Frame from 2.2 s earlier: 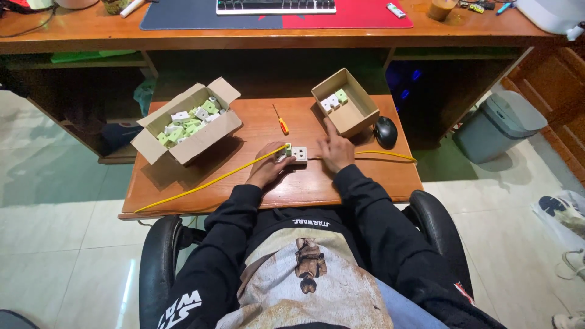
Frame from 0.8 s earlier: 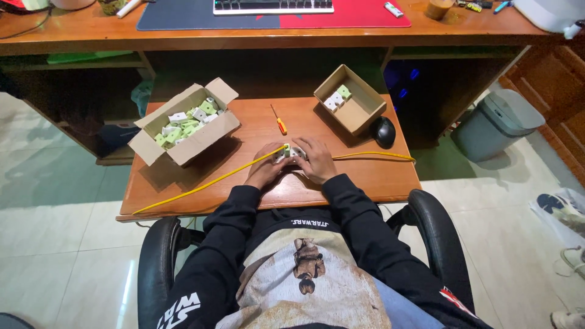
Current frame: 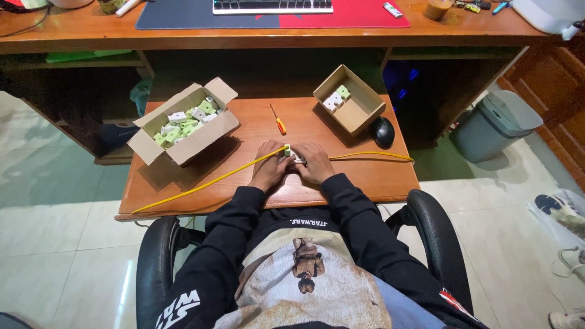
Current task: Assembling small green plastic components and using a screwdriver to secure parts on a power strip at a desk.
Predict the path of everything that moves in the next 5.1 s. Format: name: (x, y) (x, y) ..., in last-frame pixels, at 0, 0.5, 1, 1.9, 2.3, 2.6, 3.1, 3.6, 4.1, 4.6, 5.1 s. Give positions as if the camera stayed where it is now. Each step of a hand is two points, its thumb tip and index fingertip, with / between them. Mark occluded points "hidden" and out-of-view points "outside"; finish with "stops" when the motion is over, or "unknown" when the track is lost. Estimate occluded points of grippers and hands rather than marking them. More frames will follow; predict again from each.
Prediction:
white power strip: (293, 156) (293, 157) (293, 157) (292, 156) (293, 157) (305, 144) (313, 128) stops
green plug body: (287, 151) (286, 151) (286, 150) (286, 151) (277, 144) (273, 143) (276, 143) (287, 146) (270, 146) (262, 134) (269, 138)
red and yellow screwdriver: (279, 122) (279, 122) (279, 122) (279, 122) (279, 122) (279, 122) (279, 122) (279, 122) (276, 116) (290, 147) (298, 156)
yellow cable: (214, 181) (214, 181) (214, 181) (213, 182) (213, 185) (213, 192) (212, 190) (213, 195) stops
left hand: (295, 158)/(288, 149) (297, 158)/(287, 150) (296, 158)/(288, 149) (295, 156)/(288, 149) (286, 143)/(281, 141) (275, 144)/(273, 133) (273, 144)/(275, 135) (289, 157)/(280, 142) (271, 150)/(271, 145) (268, 139)/(264, 136) (272, 145)/(267, 140)
right hand: (294, 165)/(289, 147) (294, 165)/(289, 147) (294, 165)/(288, 147) (295, 165)/(289, 147) (290, 167)/(289, 148) (302, 155)/(317, 145) (288, 147)/(295, 127) (281, 153)/(277, 142) (275, 148)/(275, 119) (286, 152)/(292, 145) (294, 165)/(303, 151)

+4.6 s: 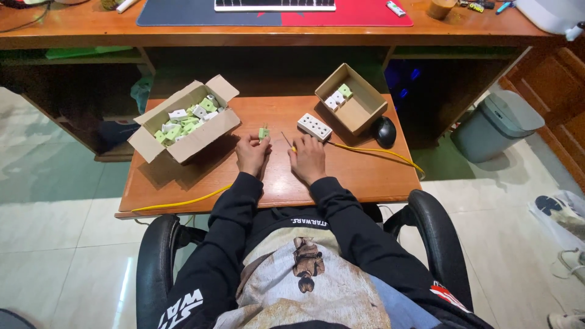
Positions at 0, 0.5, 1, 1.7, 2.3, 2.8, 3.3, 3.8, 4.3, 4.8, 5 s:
green plug body: (263, 133) (270, 137) (275, 142) (279, 145) (277, 143) (280, 145) (275, 142) stops
red and yellow screwdriver: (292, 146) (299, 156) (301, 154) (301, 155) (302, 155) (300, 156) (299, 151) stops
left hand: (269, 138)/(265, 135) (273, 144)/(268, 140) (278, 149)/(273, 144) (282, 151)/(278, 146) (281, 150)/(278, 146) (281, 151)/(278, 148) (278, 148)/(276, 146) stops
right hand: (287, 151)/(294, 145) (295, 165)/(305, 150) (304, 155)/(307, 155) (303, 152)/(305, 152) (305, 155)/(306, 151) (298, 158)/(299, 154) (304, 147)/(301, 133) (302, 149)/(298, 136) (301, 149)/(302, 138) (297, 153)/(298, 134) (303, 147)/(300, 133)

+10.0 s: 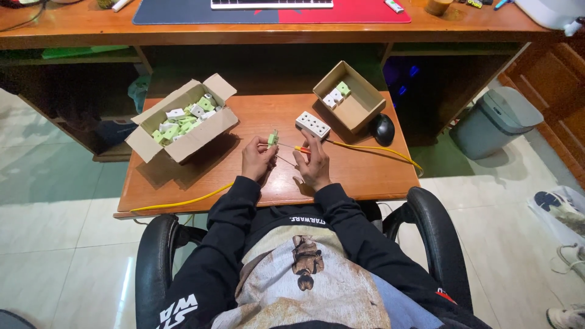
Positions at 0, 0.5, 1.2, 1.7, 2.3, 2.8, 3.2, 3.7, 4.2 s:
green plug body: (272, 139) (272, 138) (273, 132) (273, 135) (278, 140) (277, 141) (278, 139) (282, 141) (283, 144)
left hand: (276, 146)/(270, 142) (277, 145)/(271, 141) (277, 139)/(270, 132) (277, 140)/(274, 128) (280, 146)/(275, 136) (273, 138)/(266, 125) (283, 140)/(279, 134) (285, 143)/(283, 139) (286, 145)/(284, 141)
right hand: (294, 151)/(301, 129) (302, 146)/(302, 132) (301, 145)/(298, 142) (303, 145)/(299, 142) (294, 148)/(292, 143) (291, 151)/(290, 145) (296, 147)/(295, 141) (297, 151)/(295, 148) (293, 150)/(292, 147)

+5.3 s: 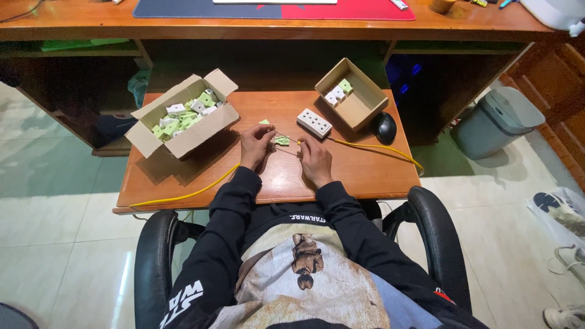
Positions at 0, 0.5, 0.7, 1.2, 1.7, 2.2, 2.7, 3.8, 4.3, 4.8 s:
right hand: (302, 142)/(299, 141) (302, 141)/(298, 140) (297, 142)/(297, 138) (300, 145)/(300, 126) (301, 146)/(305, 126) (308, 142)/(306, 127) (307, 143)/(307, 126) (305, 141)/(307, 126) (303, 139)/(301, 139) (302, 139)/(300, 139)

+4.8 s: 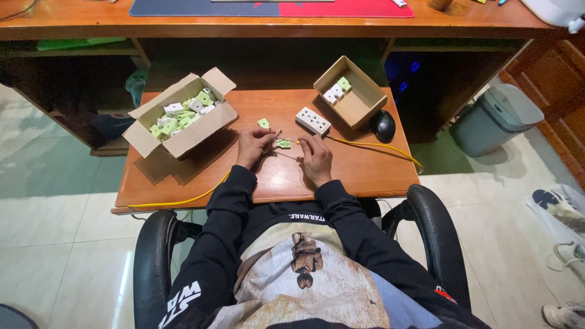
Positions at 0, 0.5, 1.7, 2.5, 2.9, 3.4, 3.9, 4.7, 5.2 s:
left hand: (281, 137)/(277, 130) (285, 140)/(279, 132) (285, 143)/(279, 136) (285, 142)/(279, 136) (285, 142)/(278, 135) (285, 142)/(280, 134) (278, 138)/(268, 113) (264, 118)/(261, 101) (265, 117)/(259, 98)
right hand: (301, 138)/(298, 138) (303, 139)/(301, 138) (304, 143)/(306, 124) stops

